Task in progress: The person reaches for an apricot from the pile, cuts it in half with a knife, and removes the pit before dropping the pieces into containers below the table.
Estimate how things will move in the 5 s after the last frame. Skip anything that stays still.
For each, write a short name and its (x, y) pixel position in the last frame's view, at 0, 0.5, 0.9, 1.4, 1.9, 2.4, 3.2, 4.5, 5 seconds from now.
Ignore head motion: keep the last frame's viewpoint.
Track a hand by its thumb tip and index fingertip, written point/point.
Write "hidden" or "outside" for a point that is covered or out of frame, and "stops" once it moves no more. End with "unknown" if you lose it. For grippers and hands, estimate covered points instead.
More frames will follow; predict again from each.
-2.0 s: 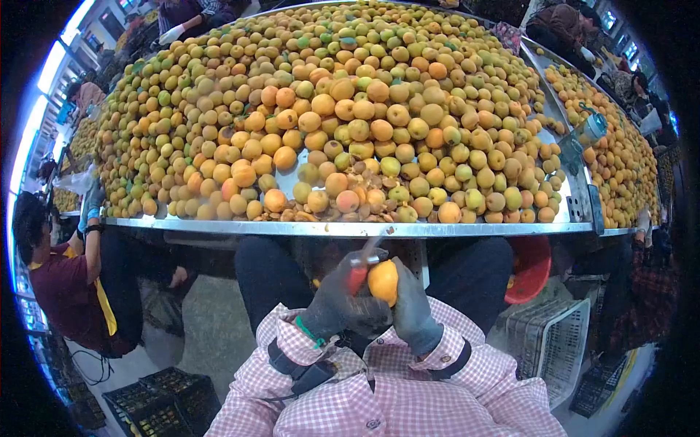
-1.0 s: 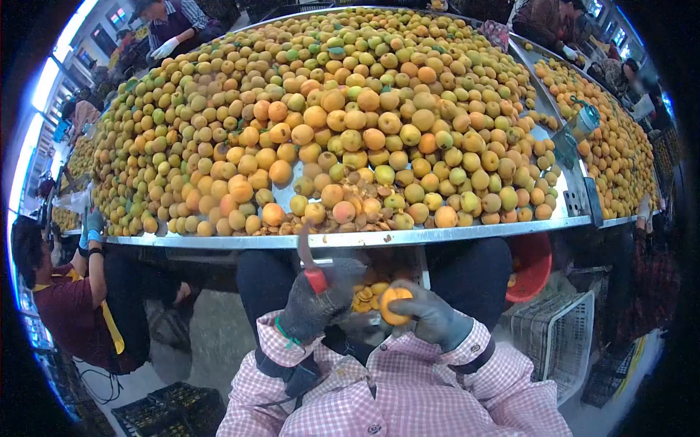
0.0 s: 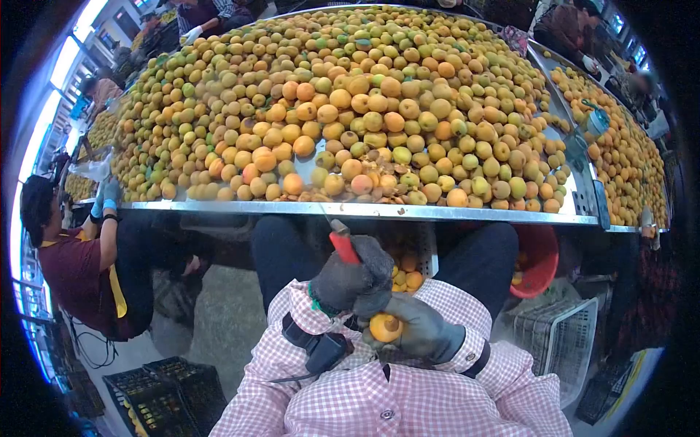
red-handled curved knife: (339, 235) (329, 226) (333, 244) (325, 250) (324, 245) (332, 234) (319, 282) (268, 182) (261, 215)
orange apricot: (386, 327) (392, 310) (392, 312) (386, 306) (386, 314) (387, 307) (383, 319) (373, 246) hidden
left hand: (365, 277)/(374, 270) (357, 235)/(368, 237) (378, 265)/(375, 266) (368, 273)/(373, 259) (351, 242)/(361, 247) (351, 220)/(362, 228) (353, 290)/(351, 301) (279, 175)/(282, 171) (278, 212)/(282, 218)
right hand: (373, 332)/(365, 316) (384, 322)/(383, 290) (385, 322)/(382, 292) (377, 313)/(379, 283) (374, 327)/(378, 297) (373, 314)/(380, 289) (374, 326)/(370, 296) (370, 225)/(360, 240) (480, 71)/(472, 59)

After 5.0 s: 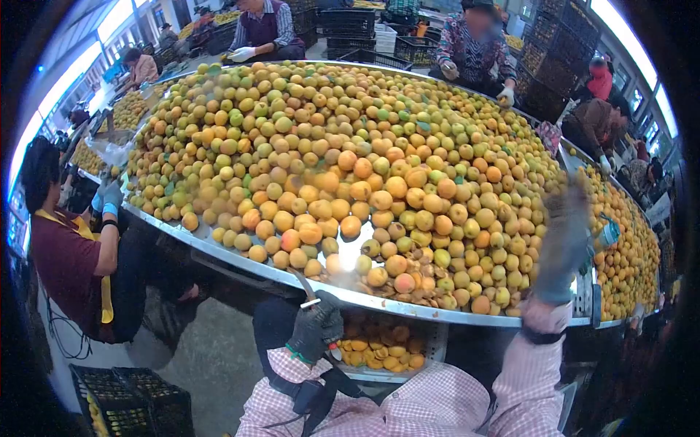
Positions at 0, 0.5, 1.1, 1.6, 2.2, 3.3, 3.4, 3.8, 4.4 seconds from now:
red-handled curved knife: (313, 302) (301, 300) (360, 342) (423, 379) (415, 370) (426, 387) (436, 390) (440, 363) (452, 364)
yellow-green apricot: hidden hidden (392, 357) (451, 378) (454, 392) (445, 392) (452, 394) (503, 355) (458, 384)
left hand: (331, 303)/(334, 310) (323, 315)/(325, 311) (401, 372)/(401, 361) (433, 396)/(432, 379) (414, 386)/(408, 368) (438, 407)/(442, 376) (445, 406)/(451, 376) (451, 382)/(456, 353) (458, 377)/(454, 354)
right hand: (542, 211)/(537, 195) (307, 245)/(291, 225) (388, 351)/(388, 330) (444, 375)/(446, 362) (467, 383)/(450, 372) (452, 385)/(443, 374) (458, 383)/(451, 373) (523, 348)/(514, 333) (453, 371)/(448, 354)

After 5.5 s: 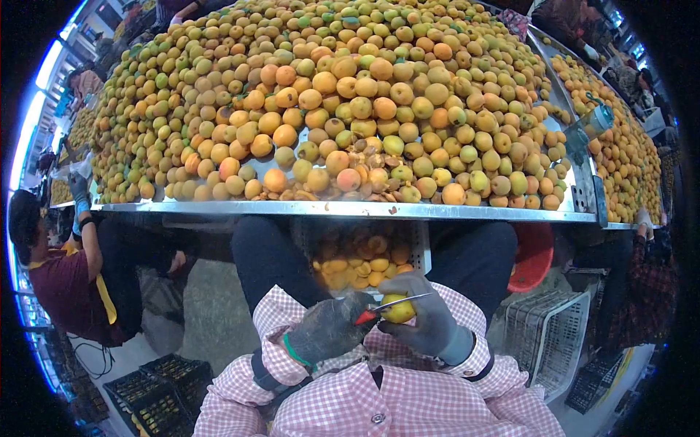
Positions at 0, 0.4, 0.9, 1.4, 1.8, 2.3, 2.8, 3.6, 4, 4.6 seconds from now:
red-handled curved knife: (378, 309) (379, 312) (387, 316) (393, 309) (400, 301) (404, 315) (363, 246) (398, 314) (389, 312) (395, 303)
yellow-green apricot: (397, 307) (397, 311) (404, 313) (409, 309) (418, 300) (420, 307) (453, 270) (455, 308) (438, 314) (433, 294)
left hand: (377, 325)/(371, 301) (373, 328)/(368, 303) (382, 330)/(384, 306) (391, 328)/(391, 305) (391, 324)/(383, 286) (396, 331)/(393, 304) (395, 292)/(384, 251) (389, 333)/(388, 306) (380, 329)/(384, 301) (397, 322)/(387, 295)
right hand: (382, 325)/(385, 289) (385, 326)/(386, 292) (400, 329)/(394, 296) (394, 323)/(401, 291) (399, 323)/(407, 282) (402, 331)/(405, 293) (445, 289)/(443, 244) (445, 347)/(441, 288) (418, 345)/(422, 294) (419, 329)/(422, 267)

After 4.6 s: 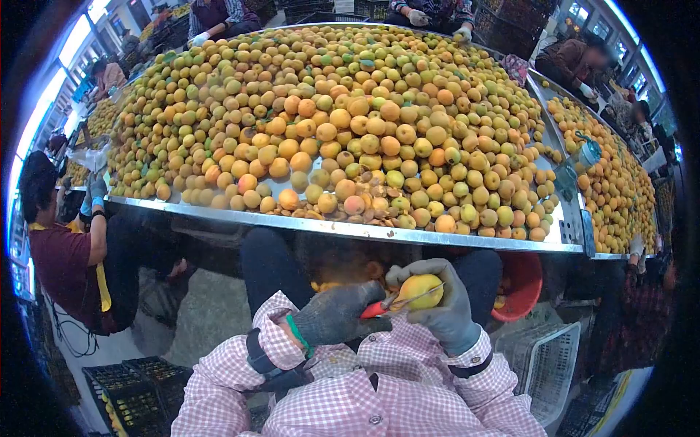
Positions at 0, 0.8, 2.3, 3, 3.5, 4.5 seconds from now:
red-handled curved knife: (388, 305) (397, 295) (379, 286) (367, 288) (382, 314) (370, 296)
yellow-green apricot: (421, 292) (423, 277) (396, 271) (405, 277) (388, 310) (388, 303)
left hand: (389, 321)/(381, 299) (408, 317)/(411, 289) (387, 308)/(383, 283) (385, 313)/(373, 270) (380, 335)/(395, 287) (406, 326)/(399, 279)
right hand: (408, 320)/(412, 271) (431, 289)/(408, 253) (396, 281)/(391, 257) (422, 261)/(396, 267) (374, 311)/(373, 291) (421, 275)/(380, 281)

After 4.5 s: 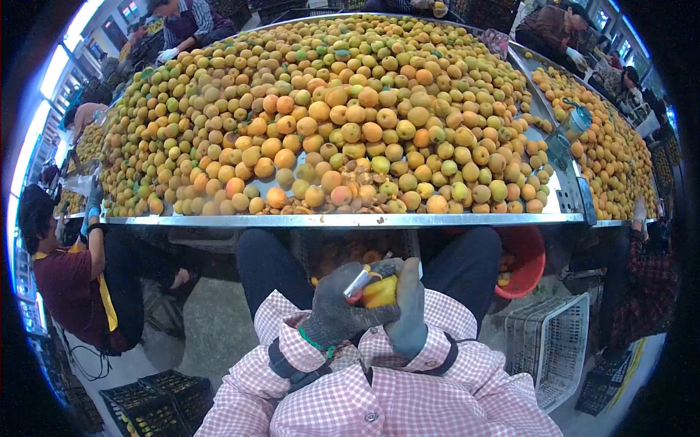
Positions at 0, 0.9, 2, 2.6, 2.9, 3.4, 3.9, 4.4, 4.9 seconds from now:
red-handled curved knife: (359, 286) (312, 247) (290, 236) (294, 245) (285, 253) (294, 269) (307, 267) (292, 206) (243, 190)
yellow-green apricot: (380, 292) (389, 282) (371, 308) (361, 304) (373, 311) (372, 314) (362, 318) (356, 281) (341, 205)
left hand: (399, 314)/(387, 266) (339, 262)/(340, 248) (314, 238)/(314, 217) (320, 242)/(324, 224) (306, 250)/(312, 248) (317, 255)/(329, 266) (339, 258)/(346, 261) (311, 187)/(318, 191) (250, 172)/(256, 176)
right hand: (411, 259)/(370, 270) (377, 297)/(370, 270) (366, 286)/(356, 290) (352, 318)/(351, 296) (356, 329)/(357, 303) (350, 328)/(358, 304) (342, 329)/(349, 301) (334, 280)/(346, 250) (339, 184)/(326, 201)

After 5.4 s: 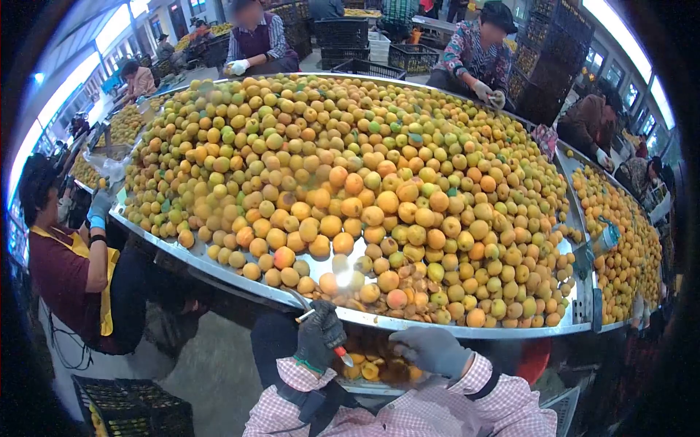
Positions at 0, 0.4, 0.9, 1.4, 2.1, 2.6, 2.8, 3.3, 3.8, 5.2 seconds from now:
red-handled curved knife: (310, 312) (319, 315) (341, 319) (431, 377) (426, 405) (425, 380) (432, 380) (413, 360) (406, 393) (410, 413)
blemished orange apricot: hidden hidden (395, 280) (459, 374) (446, 407) (437, 400) (435, 397) (446, 380) (434, 393) (430, 412)
left hand: (322, 306)/(329, 312) (335, 315)/(343, 319) (355, 320)/(363, 329) (431, 396)/(438, 379) (416, 427)/(416, 416) (401, 394)/(399, 381) (413, 401)/(406, 384) (415, 392)/(406, 370) (409, 419)/(404, 397) (404, 429)/(407, 410)
right hand: (397, 349)/(395, 338) (367, 235)/(365, 210) (380, 293)/(382, 277) (462, 373)/(453, 356) (425, 424)/(436, 394) (428, 408)/(426, 390) (424, 399)/(422, 387) (429, 394)/(437, 365) (421, 403)/(433, 380) (410, 432)/(420, 406)

